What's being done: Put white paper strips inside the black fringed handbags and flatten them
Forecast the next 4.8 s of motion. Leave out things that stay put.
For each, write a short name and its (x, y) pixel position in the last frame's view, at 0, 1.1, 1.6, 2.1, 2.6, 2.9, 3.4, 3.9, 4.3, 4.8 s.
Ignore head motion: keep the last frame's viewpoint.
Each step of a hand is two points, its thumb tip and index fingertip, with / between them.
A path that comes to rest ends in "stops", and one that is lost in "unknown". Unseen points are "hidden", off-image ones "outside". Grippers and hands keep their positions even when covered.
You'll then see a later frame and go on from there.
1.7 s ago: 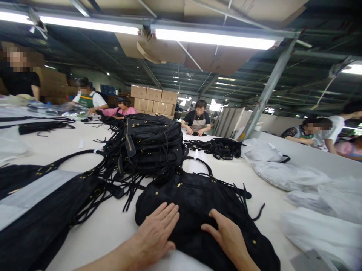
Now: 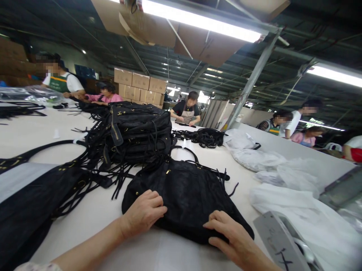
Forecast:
black fringed handbag: (184, 199) (178, 195) (176, 195) (175, 194) (175, 193) (175, 193) (175, 194) (176, 195) (178, 197) (180, 199)
left hand: (165, 211)/(165, 213) (209, 228)/(220, 212) (202, 228)/(220, 215) (203, 241)/(221, 225) (202, 239)/(219, 223) (201, 238)/(220, 225) (203, 243)/(221, 228) (206, 237)/(219, 225) (210, 239)/(217, 224) (208, 232)/(214, 227)
right hand: (214, 233)/(205, 230) (204, 248)/(197, 238) (246, 231)/(236, 225) (265, 262)/(247, 227) (239, 240)/(240, 236) (241, 236)/(247, 237) (229, 174)/(220, 163) (216, 200)/(213, 191) (216, 213)/(214, 194) (178, 174)/(173, 171)

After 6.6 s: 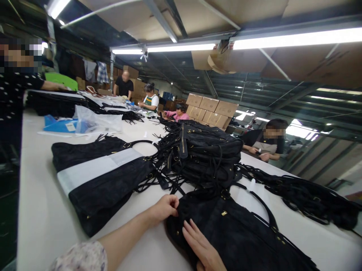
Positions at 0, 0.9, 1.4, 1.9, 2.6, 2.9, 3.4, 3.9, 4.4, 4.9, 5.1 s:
black fringed handbag: (235, 239) (239, 245) (241, 250) (242, 251) (244, 258) (241, 256) (238, 246) (241, 248) (241, 250) (232, 237) (233, 236)
left hand: (180, 214)/(175, 207) (172, 237)/(169, 223) (178, 225)/(170, 215) (174, 221)/(171, 213) outside/(196, 269) outside/(197, 260) (181, 243)/(180, 250) (182, 214)/(181, 208) (179, 202)/(179, 207) (171, 220)/(180, 215) (171, 220)/(178, 216)
right hand: (195, 257)/(181, 232) outside/(184, 231) (208, 269)/(188, 229) outside/(175, 234) (205, 264)/(190, 221) (201, 262)/(185, 227) (190, 270)/(169, 235) (186, 268)/(168, 231) (194, 250)/(191, 227) (177, 232)/(186, 209) (175, 236)/(186, 214)

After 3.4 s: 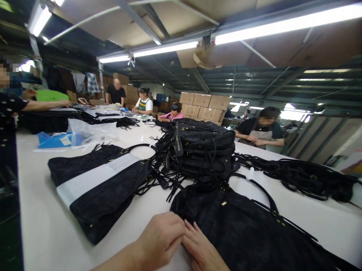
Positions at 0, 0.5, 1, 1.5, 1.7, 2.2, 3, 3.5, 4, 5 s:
black fringed handbag: (238, 232) (241, 234) (241, 235) (232, 225) (232, 223) (233, 224) (238, 228) (236, 231) (236, 231) (262, 251)
left hand: (183, 237)/(183, 243) (183, 210)/(182, 204) (179, 198)/(179, 203) (174, 217)/(181, 211) (173, 217)/(179, 212) (172, 219)/(177, 215) (201, 201)/(199, 199) (189, 192)/(184, 202) (188, 193)/(185, 196) outside
right hand: (196, 263)/(173, 232) (193, 261)/(172, 229) (197, 242)/(192, 221) (180, 228)/(186, 205) (179, 232)/(187, 209) (191, 230)/(193, 208) (185, 233)/(194, 209) (193, 239)/(187, 210) (193, 240)/(185, 210) unknown

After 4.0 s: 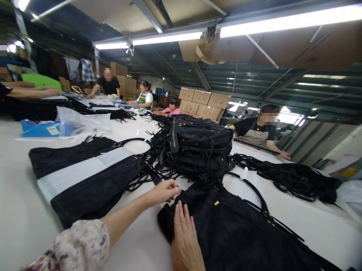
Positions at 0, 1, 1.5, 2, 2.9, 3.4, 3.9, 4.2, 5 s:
black fringed handbag: (227, 232) (253, 255) (265, 248) (258, 242) (247, 235) (239, 228) (228, 229) (228, 229) (231, 216)
left hand: (181, 191)/(178, 194) outside outside unknown

